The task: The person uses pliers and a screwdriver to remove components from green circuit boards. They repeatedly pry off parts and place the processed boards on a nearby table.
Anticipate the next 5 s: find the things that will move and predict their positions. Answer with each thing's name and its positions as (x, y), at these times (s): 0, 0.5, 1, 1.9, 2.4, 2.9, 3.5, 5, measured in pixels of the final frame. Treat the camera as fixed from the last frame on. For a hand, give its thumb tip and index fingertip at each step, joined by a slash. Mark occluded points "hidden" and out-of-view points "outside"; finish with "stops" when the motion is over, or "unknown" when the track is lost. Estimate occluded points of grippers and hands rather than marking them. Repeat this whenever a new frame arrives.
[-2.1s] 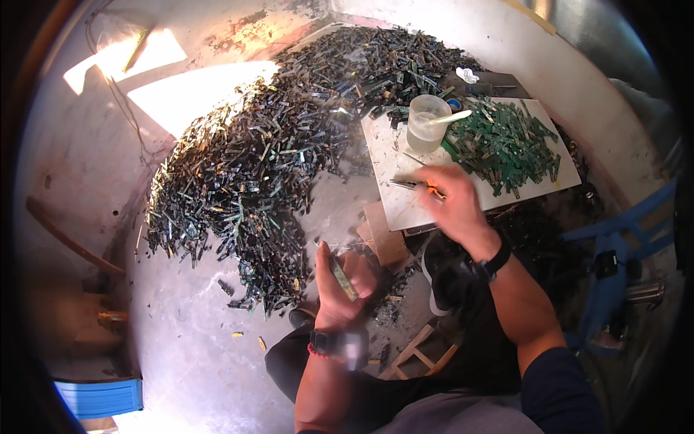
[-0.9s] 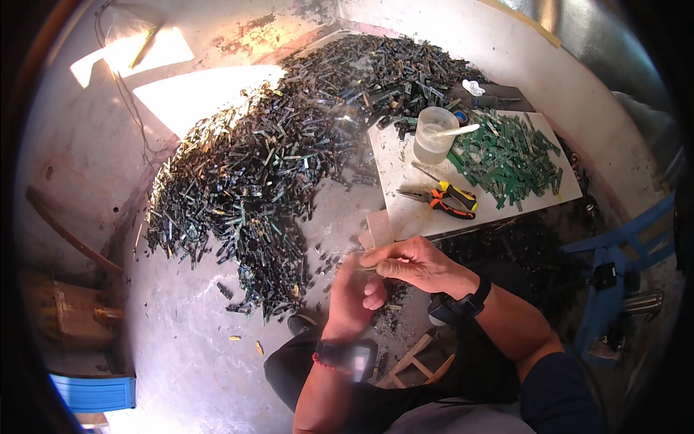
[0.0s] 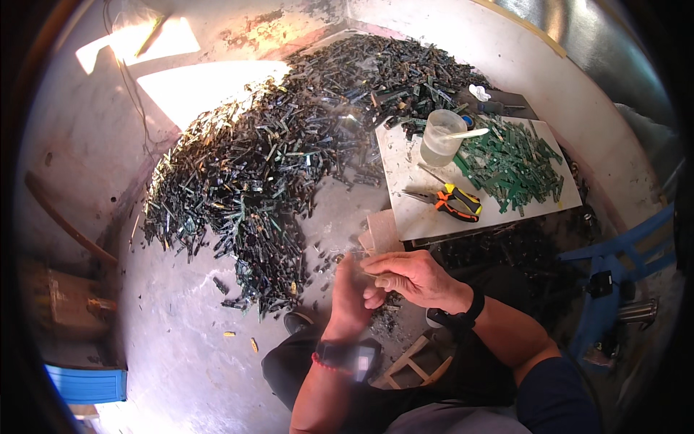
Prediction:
yellow and black screwdriver: (450, 188) (450, 188) (450, 188) (450, 188) (450, 188) (450, 188) (451, 186) (445, 376)
narrow green circuit board: (368, 272) (366, 271) (380, 252) (378, 252) (381, 262) (385, 266) (393, 261) (378, 343)
left hand: (343, 253)/(378, 271) (343, 251)/(378, 262) (341, 251)/(378, 274) (338, 248)/(371, 271) (350, 247)/(373, 266) (356, 248)/(371, 264) (366, 243)/(375, 259) (351, 317)/(361, 333)
right hand: (381, 278)/(371, 271) (377, 288)/(378, 271) (406, 234)/(385, 242) (409, 224)/(395, 237) (401, 252)/(393, 254) (477, 191)/(481, 183) (466, 198)/(470, 185) (456, 368)/(447, 366)

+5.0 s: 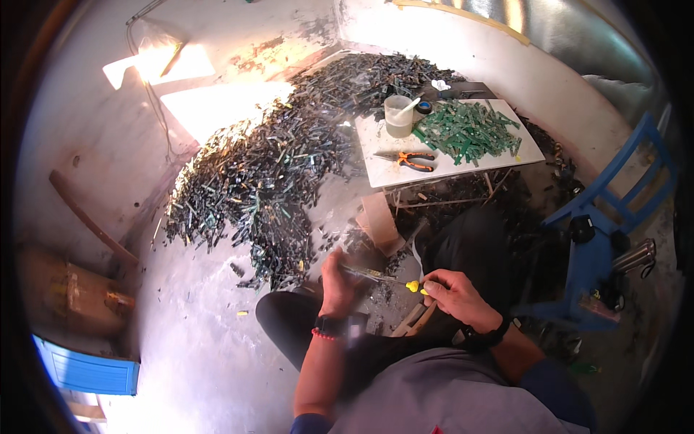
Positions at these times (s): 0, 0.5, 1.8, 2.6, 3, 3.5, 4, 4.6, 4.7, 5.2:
yellow and black screwdriver: (413, 286) (410, 308) (388, 309) (390, 305) (387, 311) (387, 312) (393, 304) (386, 301) stops
narrow green circuit board: (360, 272) (346, 288) (348, 293) (350, 293) (353, 294) (350, 295) (352, 297) (354, 297) (355, 294) (357, 292)
left hand: (337, 248)/(345, 264) (326, 270)/(337, 279) (340, 266)/(348, 278) (337, 263)/(348, 274) (339, 262)/(348, 274) (336, 265)/(345, 276) (338, 266)/(348, 278) (341, 264)/(352, 277) stops
right hand: (426, 286)/(420, 288) (419, 314)/(407, 314) (400, 309)/(385, 310) (397, 313)/(386, 303) (395, 315)/(380, 308) (394, 312)/(380, 308) (401, 305)/(386, 302) (393, 301)/(379, 300) (393, 299)/(378, 298) (387, 302)/(375, 296)

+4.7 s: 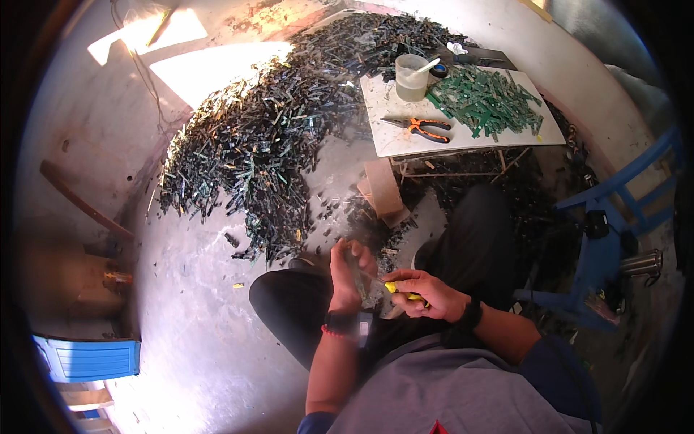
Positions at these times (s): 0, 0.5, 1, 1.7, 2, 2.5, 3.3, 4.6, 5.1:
yellow and black screwdriver: (390, 286) (386, 286) (379, 282) (376, 281) (377, 275) (382, 291) (382, 280) (382, 273) (383, 269)
narrow green circuit board: (357, 275) (359, 272) (359, 263) (356, 260) (358, 261) (348, 273) (351, 274) (356, 268) (352, 267)
right hand: (398, 284)/(382, 281) (392, 287)/(378, 279) (383, 279)/(374, 272) (383, 280)/(375, 273) (382, 276)/(374, 267) (389, 288)/(375, 283) (389, 280)/(376, 276) (385, 278)/(376, 266) (387, 272)/(374, 265)

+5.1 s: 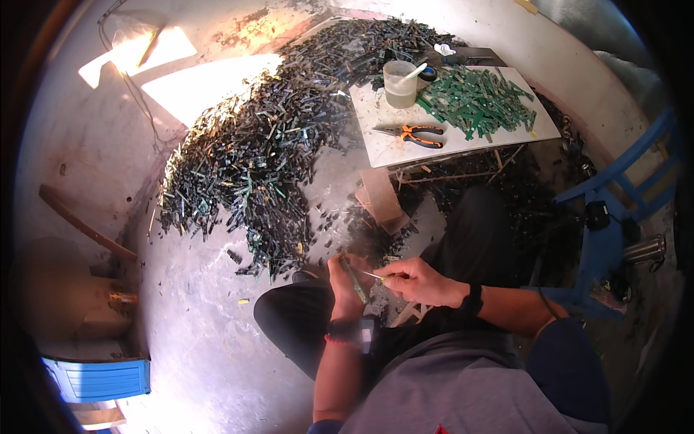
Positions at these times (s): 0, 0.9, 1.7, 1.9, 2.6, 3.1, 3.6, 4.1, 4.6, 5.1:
yellow and black screwdriver: (384, 279) (385, 277) (419, 126) (408, 123) (399, 119) stops
narrow green circuit board: (354, 279) (356, 280) (360, 281) (360, 282) (373, 308) (377, 310) (375, 308) (371, 288) (380, 274) (381, 259)
left hand: (339, 252)/(352, 265) (336, 253)/(350, 263) (345, 255)/(358, 271) (344, 258)/(357, 273) (350, 273)/(372, 265) (389, 302)/(375, 273) (385, 288)/(366, 272) (395, 295)/(370, 269) (375, 272)/(386, 280) (373, 266)/(383, 276)
right hand: (389, 283)/(375, 276) (391, 286)/(374, 272) (427, 133)/(420, 122) (413, 124)/(406, 114) (384, 317)/(360, 293) (389, 321)/(365, 293) (379, 312)/(368, 292) (379, 287)/(366, 263) (380, 275)/(371, 262) (380, 262)/(376, 259)

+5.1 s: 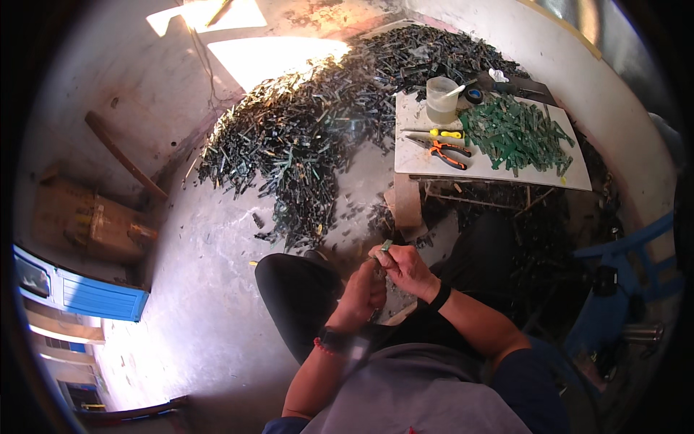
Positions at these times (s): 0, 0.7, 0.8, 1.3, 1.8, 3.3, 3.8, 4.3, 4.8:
narrow green circuit board: (381, 256) (379, 269) (380, 269) (381, 270) (383, 258) (403, 227) (392, 268) (395, 271) (406, 244)
left hand: (372, 261)/(377, 272) (381, 278)/(385, 288) (380, 279)/(383, 290) (381, 282)/(387, 304) (383, 277)/(383, 306) (385, 271)/(399, 294) (377, 270)/(385, 292) (378, 270)/(388, 293) (383, 272)/(390, 298)
right hand: (378, 259)/(376, 255) (378, 269)/(370, 257) (377, 270)/(369, 258) (378, 270)/(372, 261) (382, 258)/(380, 253) (397, 242)/(388, 243) (387, 263)/(378, 256) (389, 262)/(384, 256) (403, 246)/(396, 250)

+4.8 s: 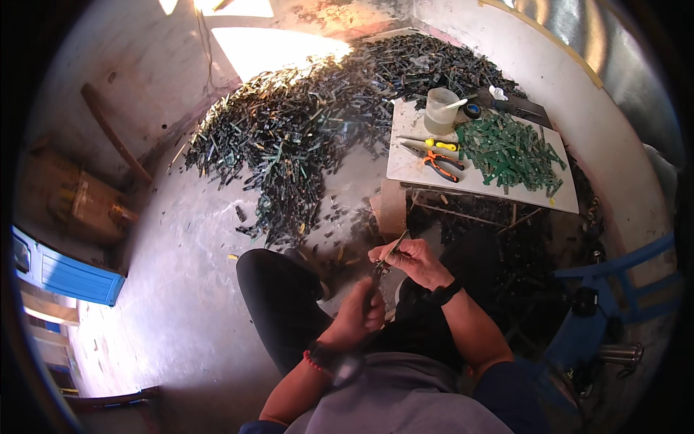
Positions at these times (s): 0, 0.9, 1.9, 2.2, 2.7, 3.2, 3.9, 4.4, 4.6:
narrow green circuit board: (391, 252) (396, 244) (563, 267) (457, 249) (364, 280) (380, 283) (377, 269) (381, 217) (379, 214)
left hand: (366, 277)/(372, 304) (351, 275)/(357, 297) (354, 273)/(359, 298) (350, 275)/(355, 299) (354, 281)/(359, 301) (355, 278)/(363, 299) (361, 279)/(364, 299) (366, 227)/(370, 247) (370, 215)/(374, 236)
right hand: (388, 253)/(380, 256) (387, 251)/(384, 255) (548, 261)/(544, 255) (461, 265)/(457, 255) (373, 296)/(369, 288) (385, 286)/(382, 281) (379, 269)/(374, 267) (387, 210)/(382, 210) (386, 206)/(383, 209)

